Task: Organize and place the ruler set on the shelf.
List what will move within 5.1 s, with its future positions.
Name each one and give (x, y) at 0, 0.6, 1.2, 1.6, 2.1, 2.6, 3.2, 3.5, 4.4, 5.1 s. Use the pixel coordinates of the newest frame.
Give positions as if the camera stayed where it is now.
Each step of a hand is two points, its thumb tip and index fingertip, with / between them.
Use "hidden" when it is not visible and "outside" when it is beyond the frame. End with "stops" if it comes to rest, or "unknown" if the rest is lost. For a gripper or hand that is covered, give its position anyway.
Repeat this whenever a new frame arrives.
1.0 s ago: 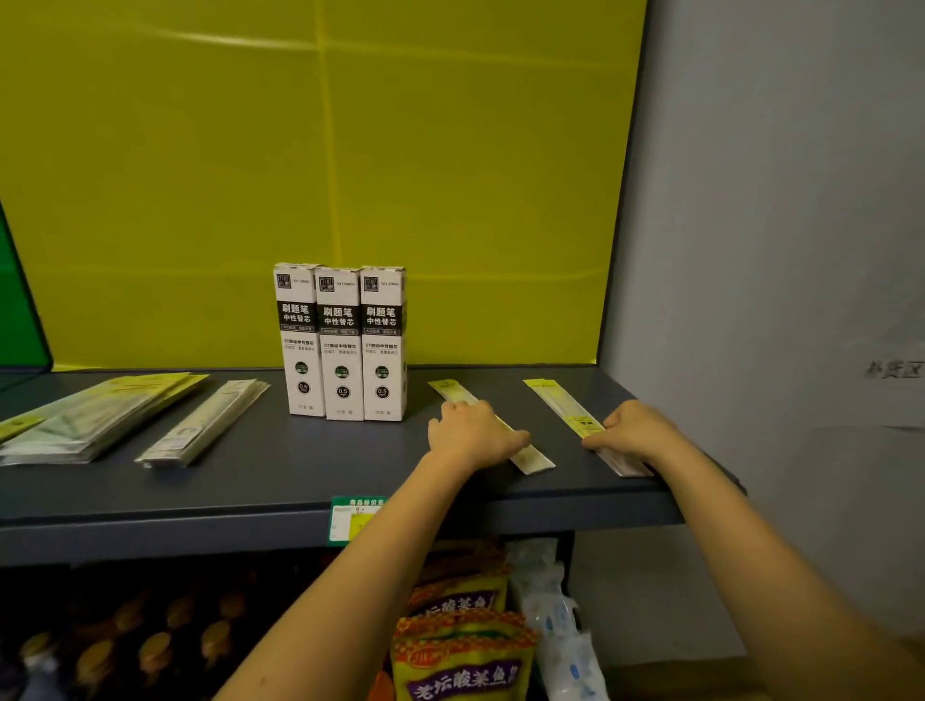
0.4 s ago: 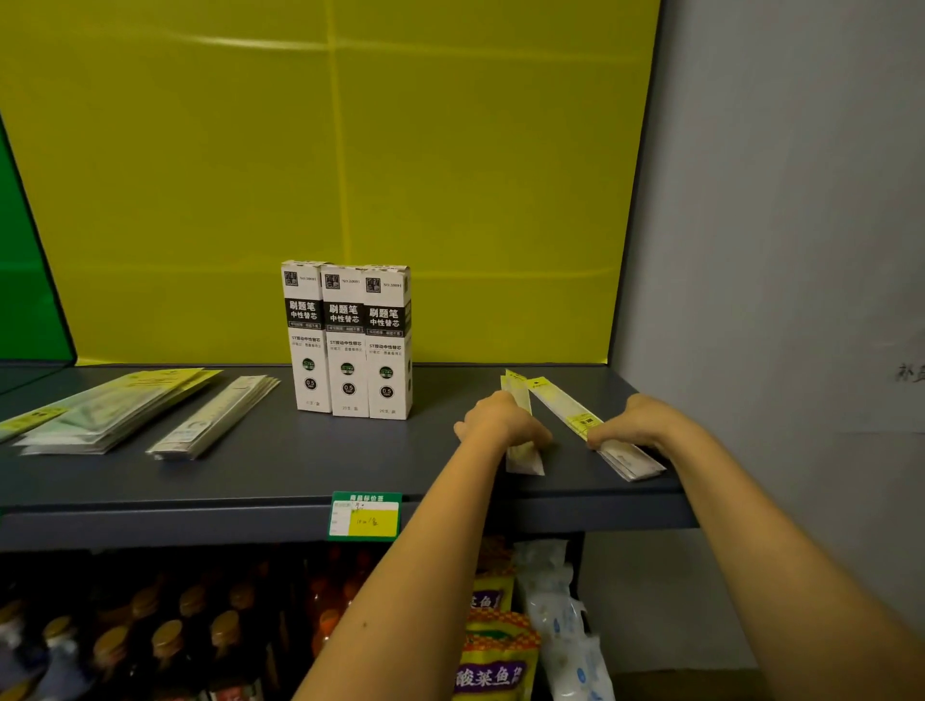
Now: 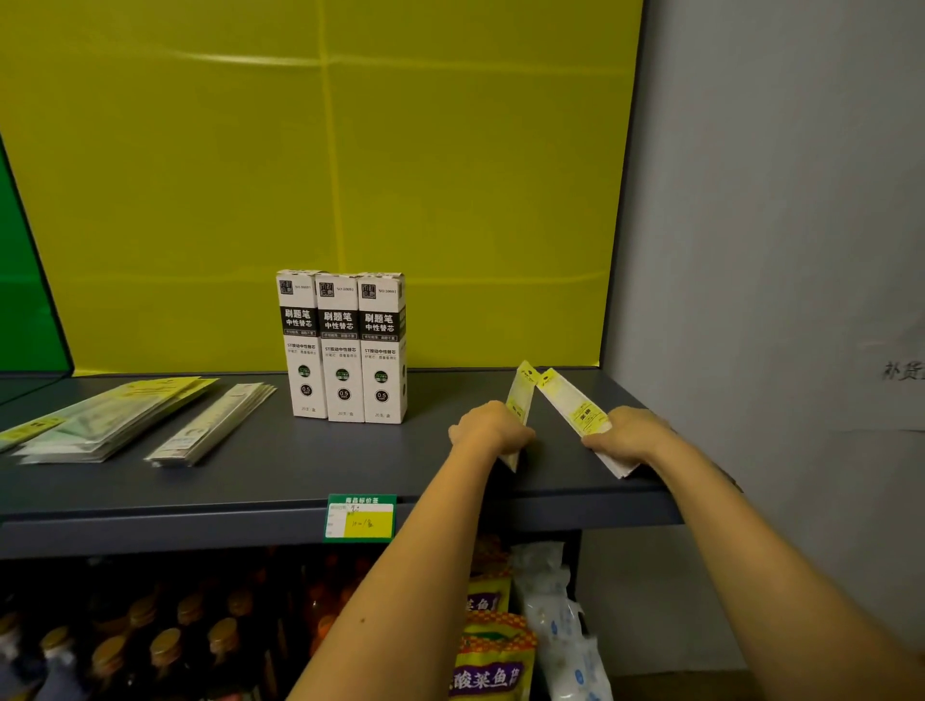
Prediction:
clear ruler pack with yellow label: (517, 412) (429, 372) outside outside outside (3, 411) (25, 421) (38, 416) (17, 430) (13, 423)
bunch of clear ruler packs with yellow labels: (587, 421) (566, 390) (187, 397) (46, 398) outside (5, 419) (29, 412) hidden hidden hidden
left hand: (531, 430)/(503, 419) (425, 404)/(440, 389) outside outside outside outside (6, 411)/(15, 423) (30, 418)/(13, 419) outside/(30, 407) (59, 375)/(98, 383)
right hand: (583, 433)/(604, 430) (561, 403)/(558, 404) (213, 417)/(181, 427) (45, 417)/(37, 411) outside/(14, 412) outside/(26, 425) outside/(51, 410) (0, 415)/(73, 396) outside/(30, 407) (124, 385)/(180, 379)

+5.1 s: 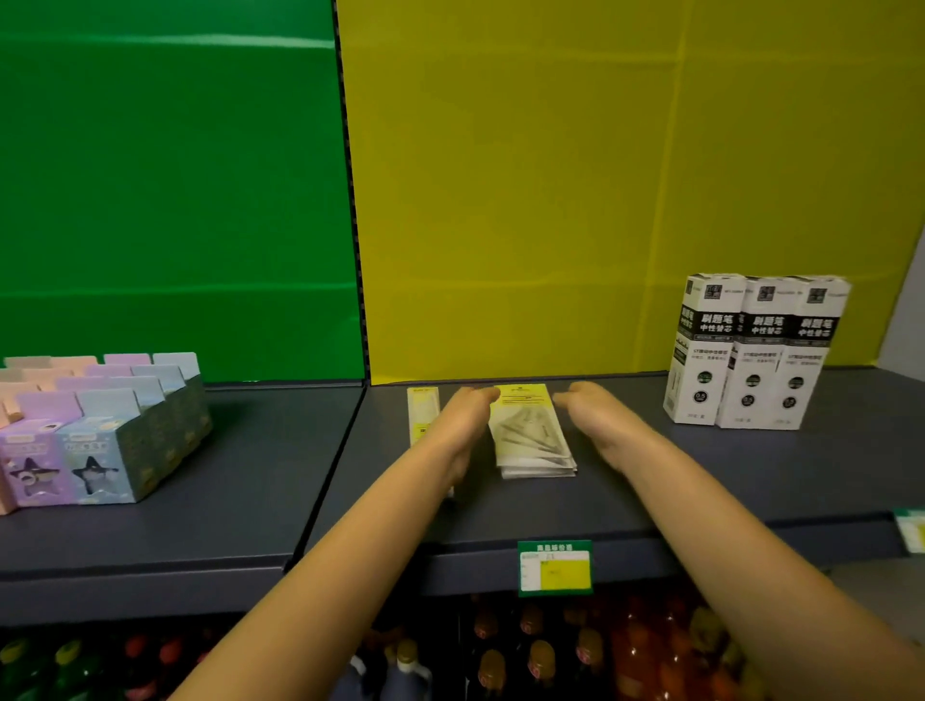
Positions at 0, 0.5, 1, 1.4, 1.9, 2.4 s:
left hand: (505, 387)/(492, 393) (516, 397)/(519, 407) (579, 381)/(568, 368) (622, 395)/(624, 405) (705, 371)/(637, 344) (754, 393)/(723, 353)
right hand: (548, 395)/(566, 387) (540, 394)/(521, 410) (647, 384)/(633, 384) (640, 415)/(635, 415) (768, 401)/(740, 403) (782, 396)/(758, 355)

